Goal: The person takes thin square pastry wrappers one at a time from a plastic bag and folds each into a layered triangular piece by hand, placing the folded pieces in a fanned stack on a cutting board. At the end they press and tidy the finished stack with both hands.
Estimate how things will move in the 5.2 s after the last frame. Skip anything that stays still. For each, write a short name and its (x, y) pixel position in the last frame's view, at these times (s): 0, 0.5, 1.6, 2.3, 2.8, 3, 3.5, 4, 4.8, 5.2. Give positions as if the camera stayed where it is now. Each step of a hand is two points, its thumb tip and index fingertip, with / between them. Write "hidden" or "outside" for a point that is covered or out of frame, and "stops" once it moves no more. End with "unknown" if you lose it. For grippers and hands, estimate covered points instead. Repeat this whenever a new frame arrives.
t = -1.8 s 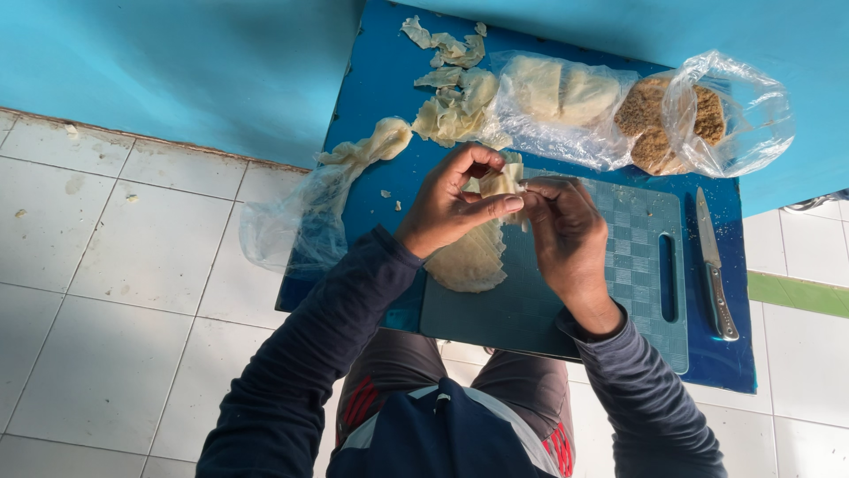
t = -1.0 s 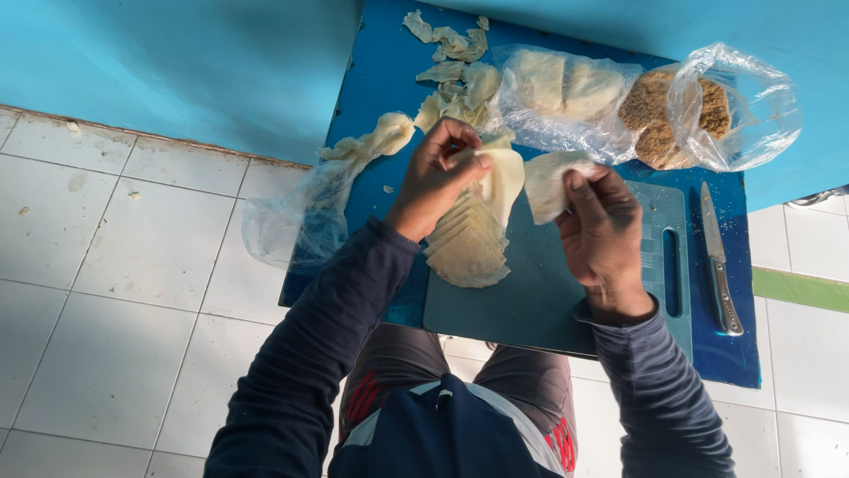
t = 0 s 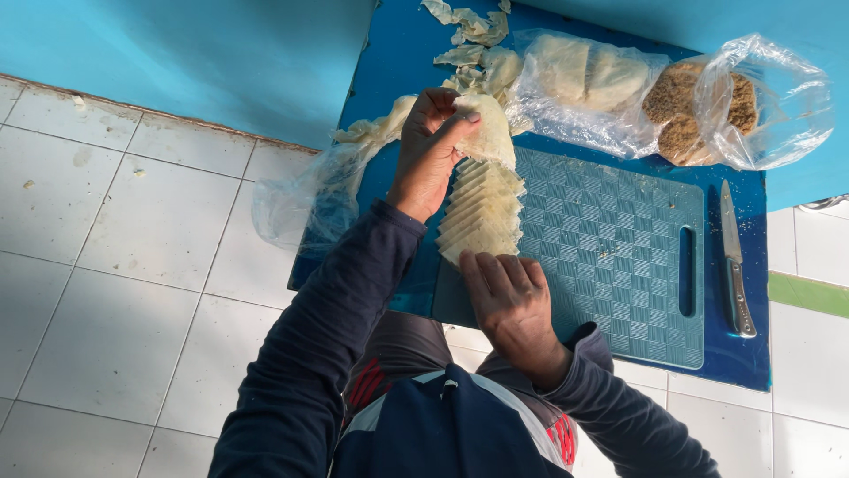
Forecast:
bunch of thin pastry wrappers: (487, 130) (489, 133) (492, 145) (484, 134) (487, 139) (505, 150) (515, 160) (515, 171) (511, 166) (515, 174)
thin square pastry wrapper: hidden hidden (545, 207) (479, 262) (477, 272) stops
left hand: (473, 118)/(457, 103) (476, 123)/(463, 105) (481, 122)/(483, 116) (471, 114)/(470, 107) (477, 116)/(474, 108) (495, 134)/(498, 124) (518, 173)/(526, 142) (525, 189)/(523, 152) (525, 180)/(518, 151) (520, 180)/(521, 150)
right hand: (474, 285)/(467, 249) (455, 279)/(460, 253) (559, 199)/(555, 188) (476, 300)/(467, 266) (463, 293)/(466, 267) (518, 233)/(533, 208) (528, 193)/(538, 176) (544, 186)/(540, 185) (532, 194)/(533, 185) (553, 180)/(547, 180)

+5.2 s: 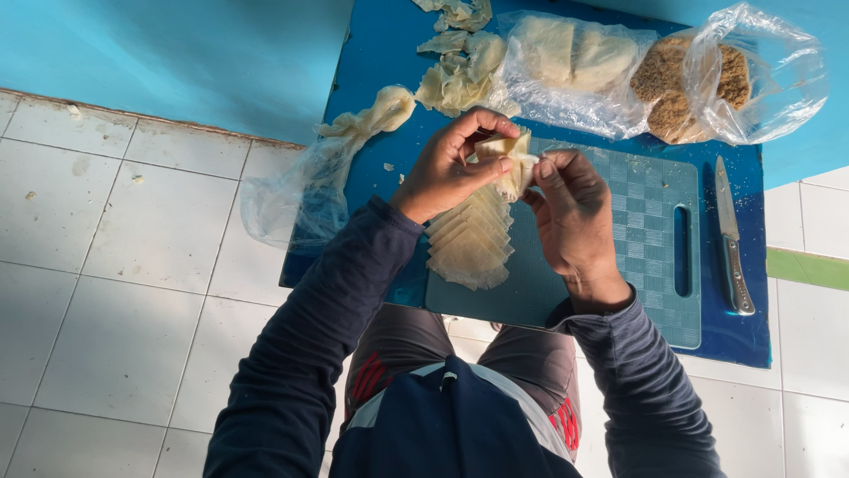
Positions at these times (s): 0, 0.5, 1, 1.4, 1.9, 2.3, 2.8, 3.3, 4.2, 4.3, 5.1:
bunch of thin pastry wrappers: (505, 161) (508, 155) (474, 116) (477, 115) (480, 120) (499, 144) (504, 167) (484, 141) (487, 141) (486, 141) (511, 162)
thin square pastry wrapper: (527, 162) (556, 151) (497, 236) (470, 262) (468, 267) (467, 273) (467, 273) (467, 273) hidden hidden hidden
thin square pastry wrapper: hidden hidden hidden hidden hidden hidden (547, 164) (546, 223) (471, 272) (470, 272) (467, 284)
left hand: (511, 167)/(511, 136) (500, 153)/(499, 130) (456, 108)/(446, 86) (461, 109)/(449, 88) (466, 111)/(456, 90) (498, 147)/(494, 120) (508, 159)/(504, 135) (477, 122)/(470, 107) (480, 122)/(476, 109) (481, 122)/(477, 109) (505, 159)/(506, 134)
right hand: (543, 165)/(538, 166) (566, 166)/(572, 162) (505, 247)/(502, 234) (474, 293)/(466, 261) (457, 300)/(453, 268) (509, 204)/(537, 180) (553, 174)/(558, 163) (554, 227)/(553, 221) (470, 306)/(461, 270) (469, 307)/(457, 272) (521, 214)/(542, 194)

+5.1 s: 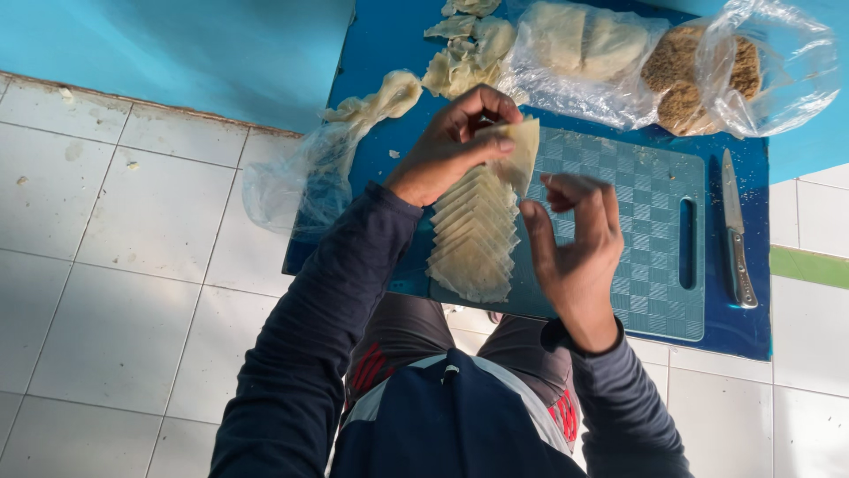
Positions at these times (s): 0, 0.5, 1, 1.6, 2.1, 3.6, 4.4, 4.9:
bunch of thin pastry wrappers: (517, 151) (520, 167) (511, 176) (484, 136) (483, 132) (521, 153) (500, 148) (490, 133)
thin square pastry wrapper: hidden hidden (542, 166) (540, 213) (467, 276) stops
left hand: (511, 148)/(513, 123) (513, 181)/(531, 139) (520, 173)/(521, 145) (468, 115)/(463, 90) (471, 111)/(465, 90) (510, 166)/(521, 126) (491, 150)/(495, 118) (480, 132)/(478, 100)
right hand: (527, 205)/(549, 184) (531, 184)/(546, 171) (543, 181)/(546, 176) (550, 224)/(552, 214) (473, 301)/(466, 270) (531, 174)/(543, 144) (580, 149)/(577, 136) (559, 153)/(563, 148)

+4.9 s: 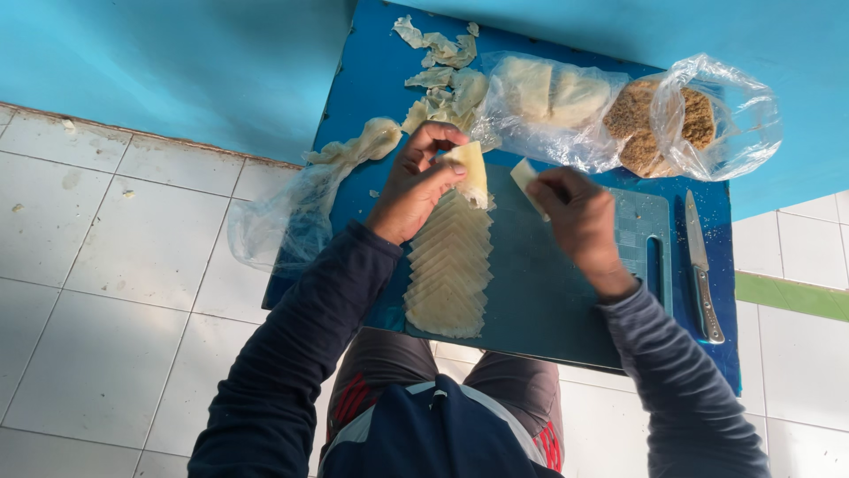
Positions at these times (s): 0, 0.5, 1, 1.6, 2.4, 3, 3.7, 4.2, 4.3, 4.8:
bunch of thin pastry wrappers: (468, 171) (496, 199) (487, 196) (482, 184) (489, 183) (495, 201) (496, 204) (440, 142) (437, 140) (448, 149)
thin square pastry wrapper: (529, 183) (515, 206) (503, 207) (502, 192) (505, 186) (526, 204) (543, 206) (582, 174) (526, 178) (524, 192)
left hand: (459, 171)/(457, 142) (492, 207)/(497, 192) (491, 199)/(492, 181) (494, 197)/(492, 177) (501, 206)/(497, 171) (494, 210)/(500, 177) (479, 212)/(487, 180) (427, 151)/(419, 117) (423, 144)/(414, 113) (439, 155)/(431, 125)
right hand: (537, 189)/(541, 185) (526, 199)/(526, 181) (512, 224)/(513, 190) (496, 231)/(502, 193) (501, 218)/(503, 209) (545, 207)/(547, 198) (557, 191)/(547, 186) (564, 169)/(564, 163) (526, 189)/(528, 185) (526, 214)/(521, 203)

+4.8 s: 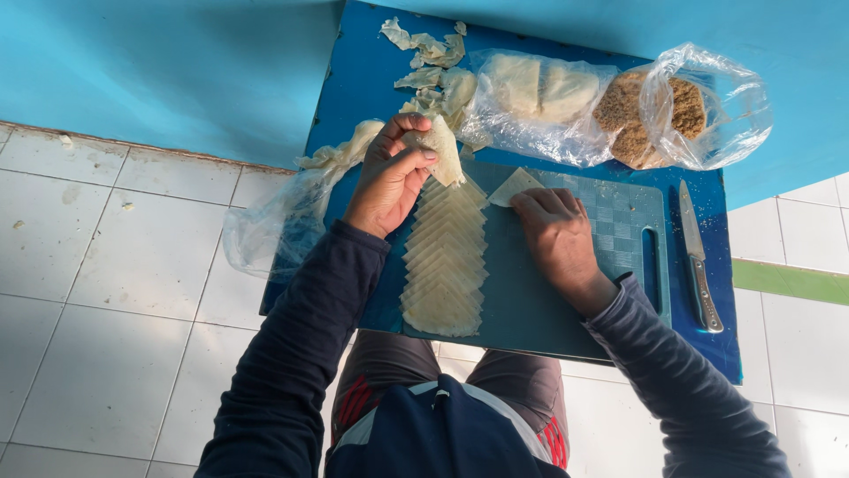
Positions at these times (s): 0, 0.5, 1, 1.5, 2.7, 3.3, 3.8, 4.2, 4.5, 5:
bunch of thin pastry wrappers: (440, 149) (452, 158) (483, 199) (480, 208) (458, 182) (462, 183) (487, 200) (487, 199) (481, 205) (462, 182)
thin square pastry wrapper: hidden hidden hidden hidden hidden hidden hidden hidden (507, 205) (578, 181)
left hand: (431, 156)/(422, 126) (447, 168)/(439, 136) (479, 194)/(489, 169) (483, 203)/(482, 173) (445, 170)/(434, 145) (452, 173)/(443, 152) (479, 197)/(476, 178) (485, 215)/(482, 181) (478, 210)/(473, 182) (453, 186)/(444, 155)
right hand: (522, 211)/(516, 200) (519, 215)/(516, 200) (504, 188)/(496, 175) (512, 204)/(493, 198) (535, 195)/(531, 181) (523, 228)/(513, 206) (516, 221)/(527, 192) (498, 224)/(508, 199) (521, 210)/(518, 200) (599, 168)/(602, 162)

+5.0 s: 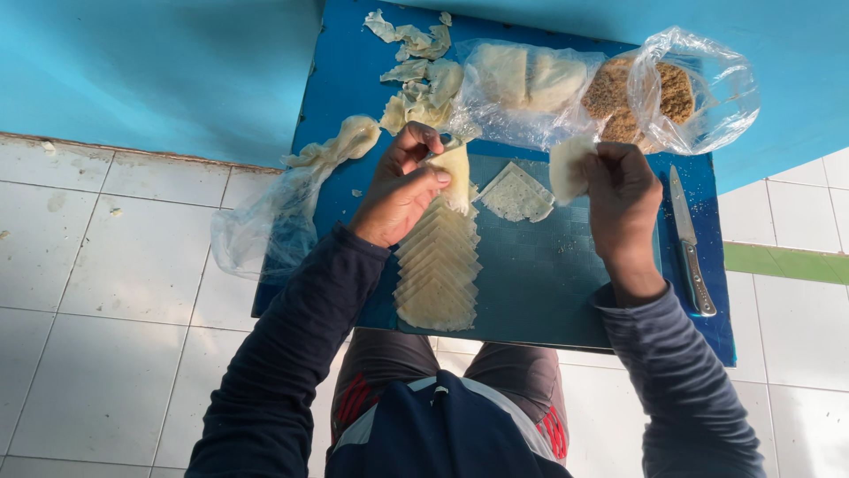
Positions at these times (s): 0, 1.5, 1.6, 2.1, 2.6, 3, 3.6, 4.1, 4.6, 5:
bunch of thin pastry wrappers: (452, 175) (473, 190) (477, 186) (473, 201) (475, 196) (454, 180) (452, 176) (456, 176) (479, 198) (481, 201)
thin square pastry wrapper: (569, 170) (514, 208) (514, 208) (514, 208) (514, 208) (514, 208) hidden hidden hidden hidden
thin square pastry wrapper: hidden hidden hidden (496, 193) (514, 190) (563, 180) (515, 203) (519, 208) (519, 226) hidden
left hand: (444, 180)/(433, 149) (470, 203)/(467, 172) (471, 209)/(470, 171) (469, 204)/(468, 176) (453, 193)/(452, 164) (440, 178)/(434, 149) (437, 173)/(430, 143) (441, 174)/(433, 145) (476, 197)/(473, 176) (483, 213)/(486, 180)
right hand: (590, 156)/(592, 151) (479, 220)/(498, 186) (482, 215)/(498, 182) (506, 203)/(500, 195) (538, 184)/(532, 179) (596, 170)/(588, 165) (515, 231)/(508, 208) (511, 245)/(503, 217) (485, 231)/(500, 195) (507, 217)/(508, 200)

